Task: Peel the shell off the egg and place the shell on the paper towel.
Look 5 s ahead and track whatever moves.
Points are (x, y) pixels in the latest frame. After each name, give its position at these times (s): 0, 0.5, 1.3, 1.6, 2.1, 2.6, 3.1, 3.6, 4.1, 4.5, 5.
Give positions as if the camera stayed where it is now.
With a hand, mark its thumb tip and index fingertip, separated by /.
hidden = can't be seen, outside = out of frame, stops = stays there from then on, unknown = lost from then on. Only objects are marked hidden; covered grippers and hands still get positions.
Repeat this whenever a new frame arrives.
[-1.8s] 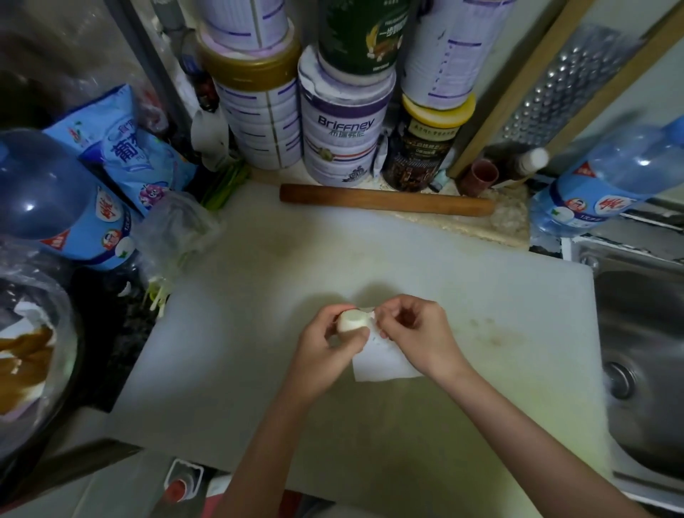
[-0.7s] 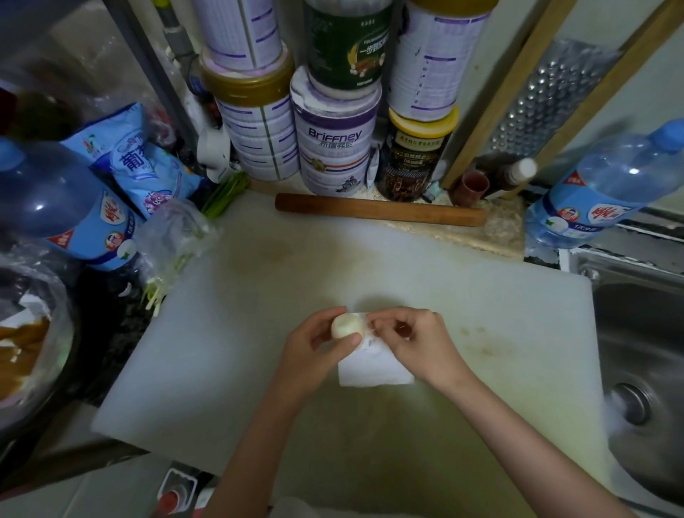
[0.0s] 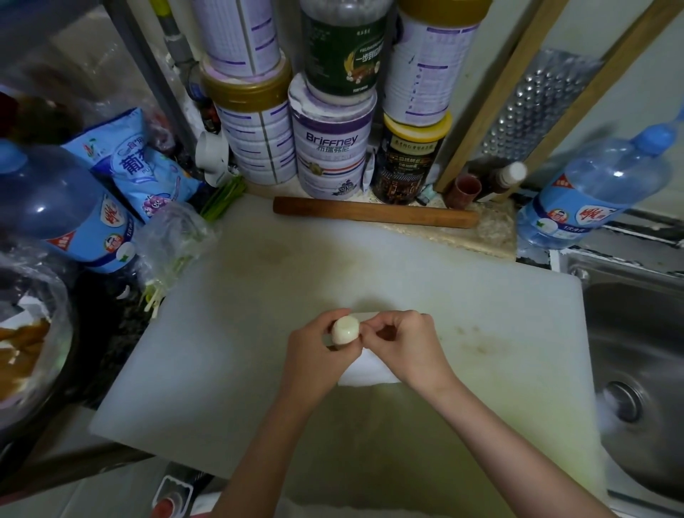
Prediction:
boiled egg: (345, 331) (341, 338) (349, 331) (356, 328) (355, 333) (356, 338) (355, 340) (356, 335) (356, 336) (361, 344) (366, 348)
left hand: (356, 339)/(352, 312) (356, 346)/(346, 321) (364, 341)/(357, 315) (373, 336)/(361, 305) (367, 343)/(357, 305) (366, 353)/(365, 315) (363, 356)/(361, 327) (369, 348)/(363, 322) (365, 347)/(363, 320) (373, 355)/(369, 330) (370, 354)/(370, 333)
right hand: (362, 328)/(357, 333) (370, 336)/(366, 342) (362, 326)/(358, 323) (375, 323)/(370, 327) (375, 330)/(369, 335) (382, 336)/(377, 340) (382, 337)/(375, 344) (373, 333)/(372, 345) (379, 331)/(374, 340) (384, 343)/(378, 348) (388, 348)/(383, 350)

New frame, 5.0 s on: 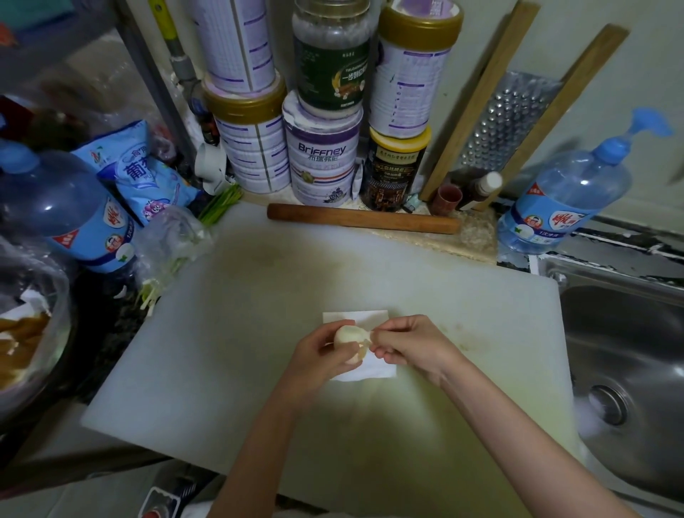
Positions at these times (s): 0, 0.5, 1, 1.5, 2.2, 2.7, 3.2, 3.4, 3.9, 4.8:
boiled egg: (352, 342) (352, 338) (338, 337) (338, 329) stops
left hand: (356, 348)/(356, 328) (364, 345)/(362, 318) (341, 331)/(340, 328) (346, 341)/(335, 320) (351, 340)/(340, 317) (352, 341)/(344, 317) (345, 332)/(343, 314) (341, 332)/(340, 317) (352, 335)/(341, 313) (349, 344)/(347, 319)
right hand: (372, 341)/(367, 343) (372, 343)/(370, 344) (375, 335)/(375, 343) (357, 324)/(364, 337) (359, 328)/(346, 328) (359, 335)/(353, 334) (368, 327)/(360, 325) (365, 328)/(358, 330) (353, 318)/(348, 322) (368, 318)/(366, 331)

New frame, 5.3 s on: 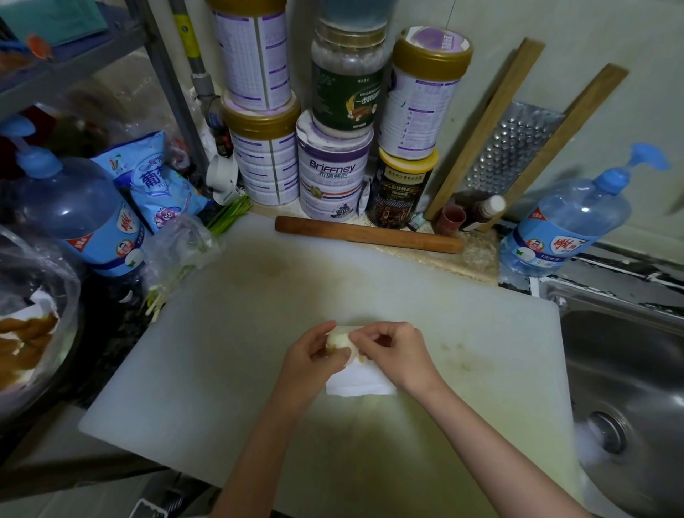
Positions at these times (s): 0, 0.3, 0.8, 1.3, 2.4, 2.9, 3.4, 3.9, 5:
boiled egg: (341, 343) (338, 343) (338, 344) (340, 342) (340, 351) (333, 355) (331, 353) (339, 346) (341, 340)
left hand: (347, 354)/(338, 324) (358, 349)/(345, 325) (357, 353)/(345, 333) (355, 349)/(349, 332) (342, 352)/(347, 342) (347, 356)/(347, 344) (341, 354)/(337, 334) (353, 363)/(335, 333) (353, 351)/(341, 323)
right hand: (353, 333)/(349, 341) (353, 337)/(347, 341) (356, 341)/(348, 344) (365, 340)/(359, 345) (382, 333)/(375, 342) (388, 330)/(384, 343) (377, 348)/(374, 356) (355, 331)/(354, 343) (372, 326)/(369, 334)

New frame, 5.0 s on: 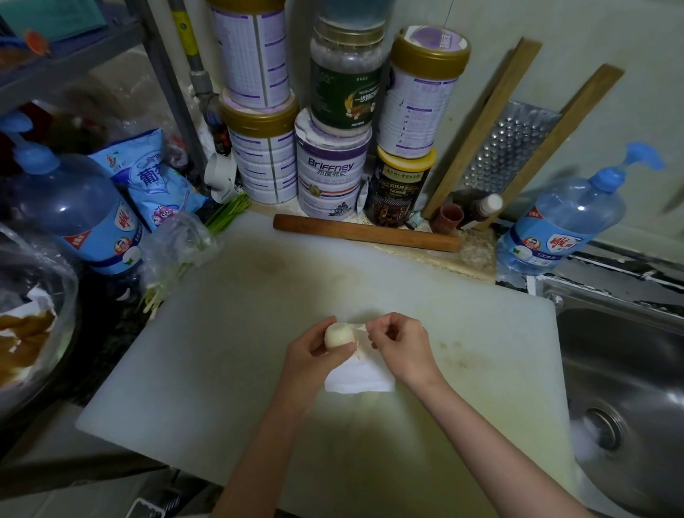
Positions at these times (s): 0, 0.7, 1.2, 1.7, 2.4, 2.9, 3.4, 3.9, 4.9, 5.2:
left hand: (352, 348)/(339, 320) (349, 358)/(341, 328) (353, 351)/(350, 327) (359, 357)/(352, 334) (355, 354)/(356, 335) (354, 345)/(353, 335) (345, 357)/(347, 340) (347, 352)/(349, 330) (352, 355)/(355, 334) (353, 351)/(356, 328)
right hand: (370, 324)/(368, 331) (353, 328)/(350, 332) (351, 340)/(352, 337) (353, 344)/(355, 341) (354, 347)/(356, 347) (356, 336)/(362, 340) (362, 345)/(358, 343) (344, 338)/(347, 333) (348, 338)/(355, 338) (351, 336)/(354, 329)

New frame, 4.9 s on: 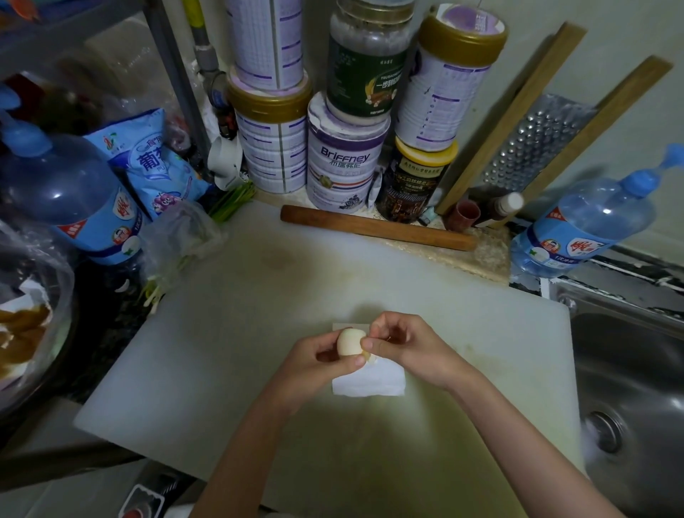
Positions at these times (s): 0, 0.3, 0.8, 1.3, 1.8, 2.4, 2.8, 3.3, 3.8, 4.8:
left hand: (365, 361)/(368, 338) (366, 357)/(369, 332) (367, 362)/(371, 338) (361, 350)/(374, 344) (357, 356)/(363, 336) (360, 355)/(351, 319) (362, 358)/(347, 324) (366, 362)/(354, 327) (365, 355)/(349, 331) (355, 358)/(348, 331)
right hand: (361, 343)/(369, 343) (364, 341)/(367, 334) (366, 349)/(368, 345) (369, 333)/(373, 339) (375, 335)/(379, 336) (368, 334)/(363, 331) (359, 341)/(363, 338) (361, 347)/(368, 345) (362, 341)/(371, 344) (372, 345)/(366, 344)

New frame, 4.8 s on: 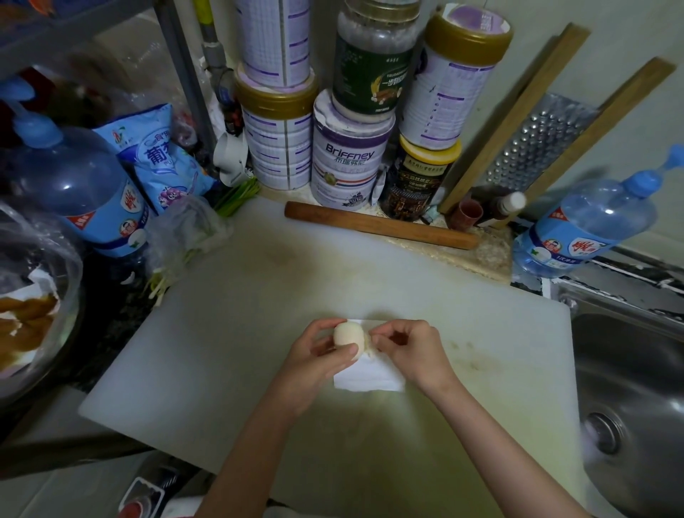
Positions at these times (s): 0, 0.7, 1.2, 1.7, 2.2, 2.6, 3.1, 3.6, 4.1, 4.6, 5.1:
boiled egg: (349, 339) (352, 335) (352, 337) (349, 334) (348, 333) (348, 334) (360, 337) (365, 332) (357, 334) (360, 339) (351, 345)
left hand: (357, 352)/(350, 326) (365, 351)/(354, 321) (367, 355)/(359, 324) (365, 349)/(351, 322) (352, 346)/(347, 315) (354, 348)/(351, 320) (378, 350)/(355, 314) (378, 349)/(364, 322) (373, 343)/(357, 323) (366, 345)/(354, 322) (365, 348)/(359, 329)
right hand: (374, 340)/(368, 339) (359, 339)/(365, 337) (355, 342)/(366, 341) (367, 334)/(374, 337) (365, 336)/(363, 330) (365, 336)/(367, 336) (375, 336)/(372, 329) (377, 328)/(377, 323) (375, 328)/(372, 332) (388, 320)/(384, 325) (390, 316)/(386, 324)

